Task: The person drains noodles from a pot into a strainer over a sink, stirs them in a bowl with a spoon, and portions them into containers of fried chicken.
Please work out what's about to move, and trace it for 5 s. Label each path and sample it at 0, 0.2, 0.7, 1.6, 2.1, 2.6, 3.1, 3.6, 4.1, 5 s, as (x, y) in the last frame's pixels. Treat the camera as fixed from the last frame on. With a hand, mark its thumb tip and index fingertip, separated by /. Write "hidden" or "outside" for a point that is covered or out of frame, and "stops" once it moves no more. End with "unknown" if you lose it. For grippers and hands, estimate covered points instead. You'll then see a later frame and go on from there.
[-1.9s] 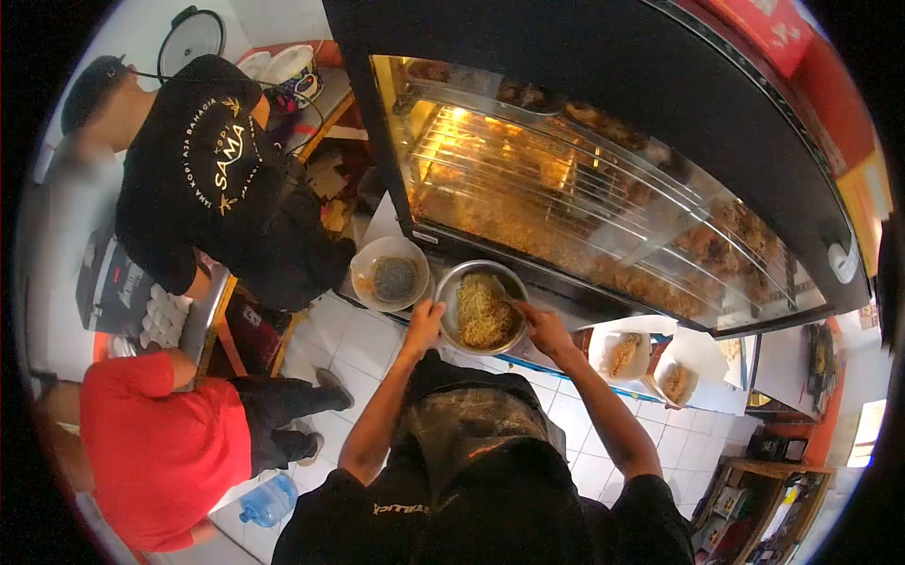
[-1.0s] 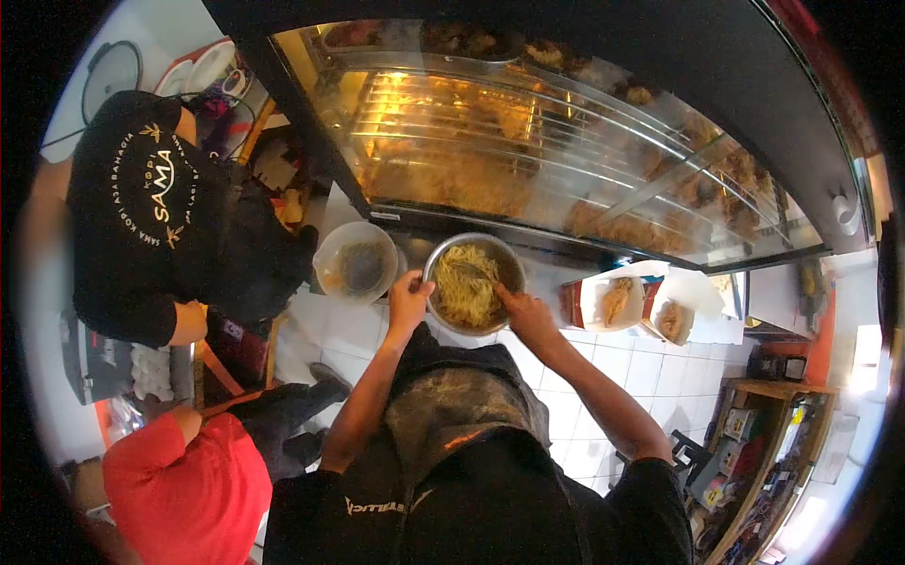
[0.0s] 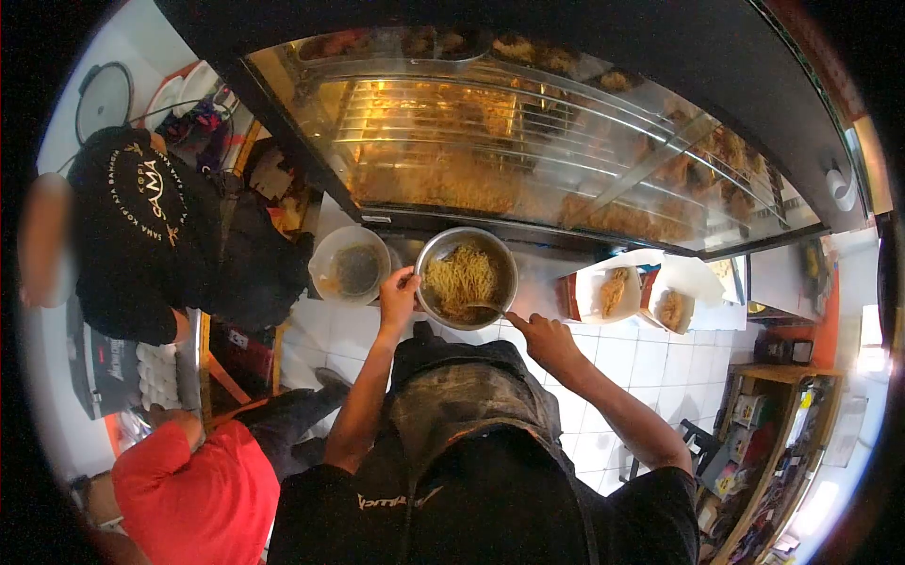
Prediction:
stainless steel mixing bowl: (465, 278) (465, 277) (466, 279) (470, 287) (472, 282) (473, 281) (492, 290) (483, 281) stops
large metal serving spoon: (488, 309) (472, 288) (479, 274) (481, 285) (485, 308) (486, 283) (521, 273) (498, 266) stops
yellow cooked noodles: (461, 278) (456, 266) (454, 280) (459, 303) (469, 276) (459, 274) (485, 296) (476, 292) (480, 299) (476, 286)
left hand: (418, 277)/(419, 271) (415, 275)/(415, 266) (420, 270)/(420, 263) (427, 294)/(418, 273) (432, 297)/(428, 279) (432, 291)/(427, 270) (437, 293)/(435, 278) (438, 293)/(436, 274) (429, 276)/(426, 261) (444, 302)/(444, 291)
right hand: (530, 322)/(507, 300) (514, 311)/(491, 291) (514, 301)/(494, 277) (527, 317)/(504, 302) (538, 318)/(517, 301) (528, 299)/(511, 281) (544, 293)/(532, 272) (522, 293)/(506, 276) (549, 286)/(524, 268) (530, 289)/(511, 269)

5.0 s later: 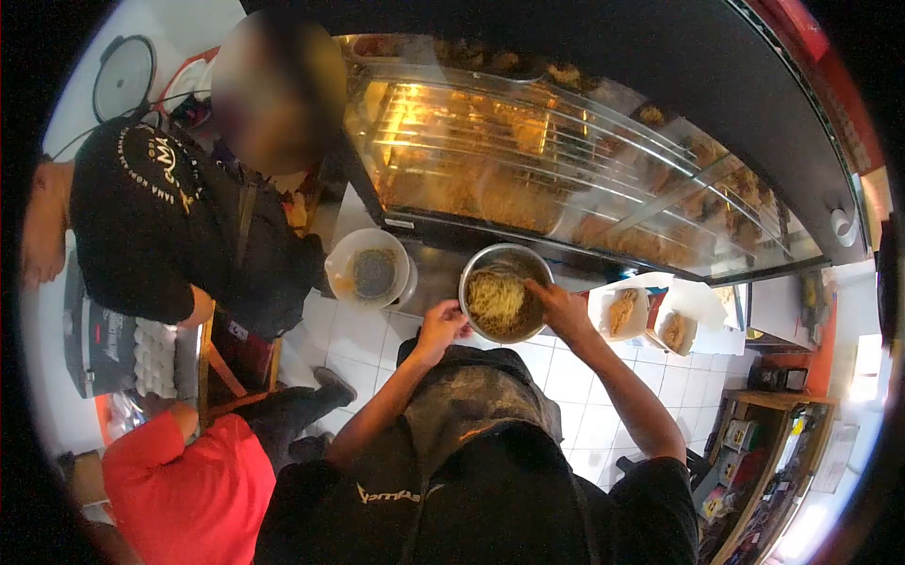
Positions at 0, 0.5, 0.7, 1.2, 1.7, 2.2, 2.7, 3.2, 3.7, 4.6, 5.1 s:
large metal serving spoon: (520, 281) (516, 276) (526, 281) (532, 283) (524, 290) (511, 306) (528, 282) (524, 315) (530, 291) (514, 309) (530, 296)
yellow cooked noodles: (496, 298) (488, 292) (490, 294) (502, 280) (501, 286) (491, 287) (498, 295) (499, 298) (514, 287) (502, 305) (504, 291)
left hand: (463, 311)/(462, 300) (457, 286)/(453, 271) (461, 281)/(455, 267) (473, 294)/(472, 278) (474, 286)/(471, 272) (459, 296)/(457, 281) (457, 291)/(457, 278) (464, 289)/(464, 278) (471, 292)/(472, 279) (464, 292)/(463, 281) (467, 285)/(466, 275)
right hand: (548, 305)/(531, 284) (542, 296)/(526, 279) (556, 297)/(542, 279) (555, 298)/(544, 285) (545, 297)/(543, 286) (546, 317)/(534, 298) (549, 303)/(538, 280) (542, 338)/(533, 314) (556, 340)/(546, 310) (548, 339)/(537, 311) (558, 335)/(547, 306)

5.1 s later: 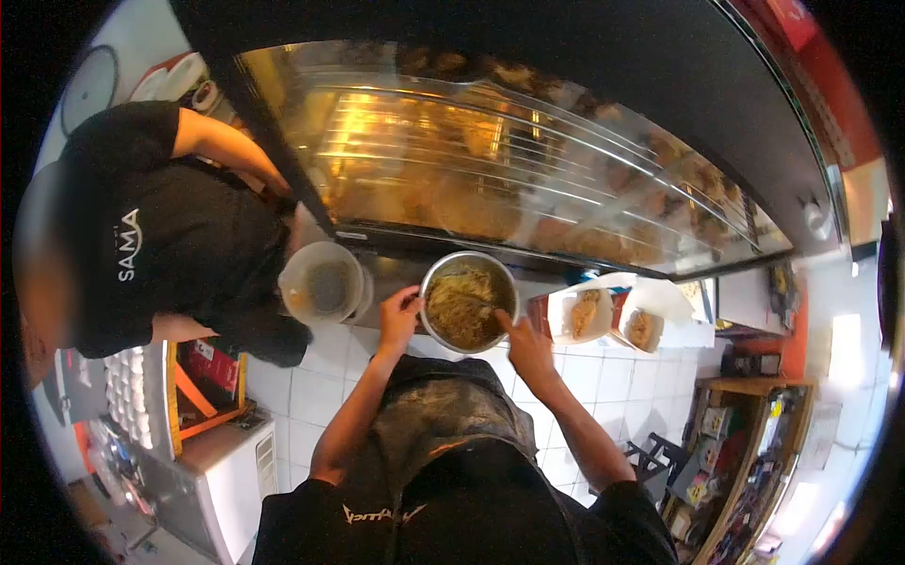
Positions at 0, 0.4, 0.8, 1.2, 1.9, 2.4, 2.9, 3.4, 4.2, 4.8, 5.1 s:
large metal serving spoon: (488, 308) (476, 332) (477, 336) (487, 304) (510, 282) (467, 284) (472, 275) (497, 317) (463, 303) (481, 327) (492, 324)
yellow cooked noodles: (461, 304) (472, 309) (465, 303) (474, 303) (476, 317) (472, 316) (471, 315) (463, 326) (455, 322) (474, 323) (484, 325)
left hand: (422, 299)/(421, 289) (430, 301)/(430, 289) (424, 303)/(424, 290) (427, 308)/(428, 294) (432, 298)/(434, 282) (434, 295)/(433, 278) (431, 304)/(429, 285) (421, 317)/(419, 299) (421, 308)/(421, 293) (428, 308)/(427, 291) (433, 322)/(430, 308)
right hand: (519, 346)/(506, 318) (508, 348)/(501, 323) (524, 354)/(505, 328) (517, 341)/(500, 316) (526, 304)/(506, 286) (508, 309)/(488, 287) (517, 309)/(499, 286) (524, 334)/(510, 317) (502, 327)/(489, 308) (516, 344)/(501, 326) (536, 360)/(523, 334)

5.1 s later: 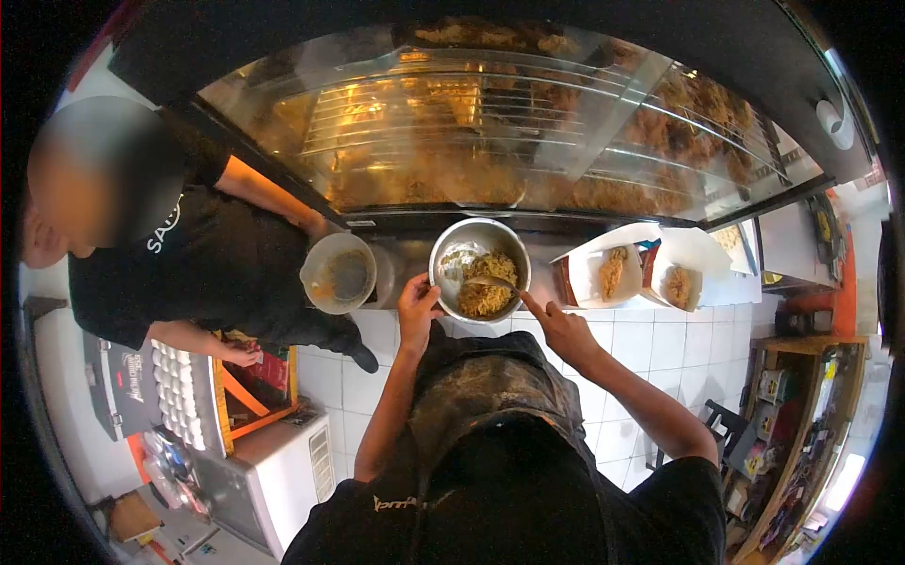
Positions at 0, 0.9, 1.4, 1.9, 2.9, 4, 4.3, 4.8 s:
yellow cooked noodles: (486, 285) (498, 283) (492, 285) (489, 289) (465, 281) (471, 280) (475, 281) (483, 281)
left hand: (438, 289)/(435, 276) (489, 321)/(502, 317) (495, 320)/(503, 311) (484, 319)/(489, 313) (478, 317)/(489, 316) (452, 305)/(454, 306) (454, 310)/(459, 315) (460, 308)/(470, 311)
right hand: (548, 318)/(527, 290) (550, 317)/(522, 292) (533, 295)/(504, 279) (538, 302)/(512, 287) (514, 300)/(501, 290) (516, 307)/(501, 291) (524, 300)/(506, 285) (540, 316)/(521, 290)

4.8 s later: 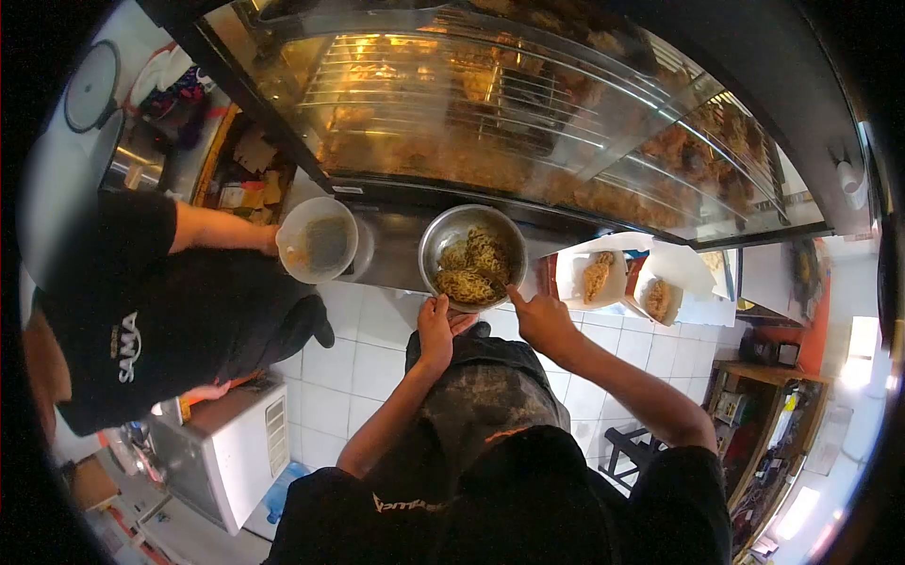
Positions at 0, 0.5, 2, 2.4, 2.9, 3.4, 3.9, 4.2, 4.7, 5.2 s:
stainless steel mixing bowl: (472, 257) (484, 259) (497, 262) (494, 263) (489, 269) (499, 309) (543, 307) (513, 298) (470, 285) (477, 269)
large metal serving spoon: (492, 280) (492, 285) (499, 268) (478, 289) (500, 290) (522, 344) (644, 349) (626, 316) (594, 297) (612, 298)
yellow cooked noodles: (471, 270) (474, 270) (486, 263) (483, 263) (491, 259) (509, 307) (541, 319) (513, 307) (472, 292) (473, 272)
left hand: (442, 295)/(452, 298) (460, 299)/(465, 296) (445, 278)/(443, 267) (443, 270)/(444, 258) (441, 268)/(436, 271) (445, 294)/(441, 298) (490, 300)/(486, 302) (459, 299)/(455, 302) (418, 296)/(416, 299) (426, 266)/(420, 269)
right hand: (525, 314)/(509, 284) (515, 308)/(499, 288) (513, 312)/(512, 281) (486, 313)/(488, 291) (506, 319)/(508, 299) (531, 386)/(535, 359) (642, 394)/(650, 365) (627, 346)/(632, 328) (590, 349)/(603, 319) (606, 358)/(617, 328)

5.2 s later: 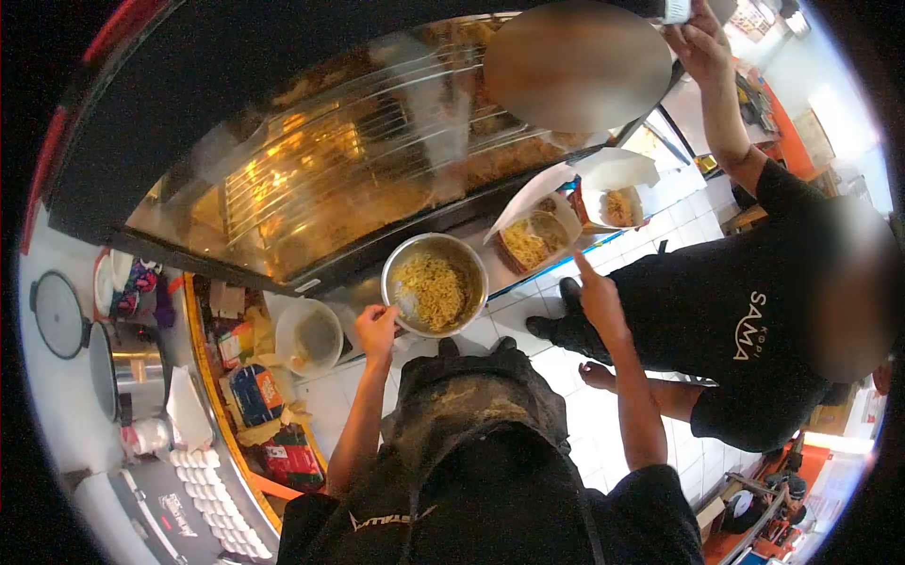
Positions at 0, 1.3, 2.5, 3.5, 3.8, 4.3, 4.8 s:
stainless steel mixing bowl: (434, 284) (514, 434) (540, 421) (588, 196) (566, 210) (458, 262) (432, 296)
large metal serving spoon: (556, 234) (556, 429) (576, 464) (662, 202) (618, 207) (617, 202) (604, 210)
yellow cooked noodles: (433, 288) (511, 444) (562, 453) (652, 173) (607, 192) (601, 206) (592, 212)
left hand: (393, 306)/(391, 311) (469, 423)/(457, 416) (487, 429)/(478, 436) (560, 210)/(546, 216) (530, 232)/(518, 238) (421, 311)/(423, 316) (396, 331)/(393, 335)
right hand: (585, 286)/(578, 255) (583, 461)/(575, 439) (599, 482)/(589, 466) (676, 222)/(669, 209) (624, 225)/(624, 222) (623, 245)/(625, 219) (615, 243)/(617, 221)

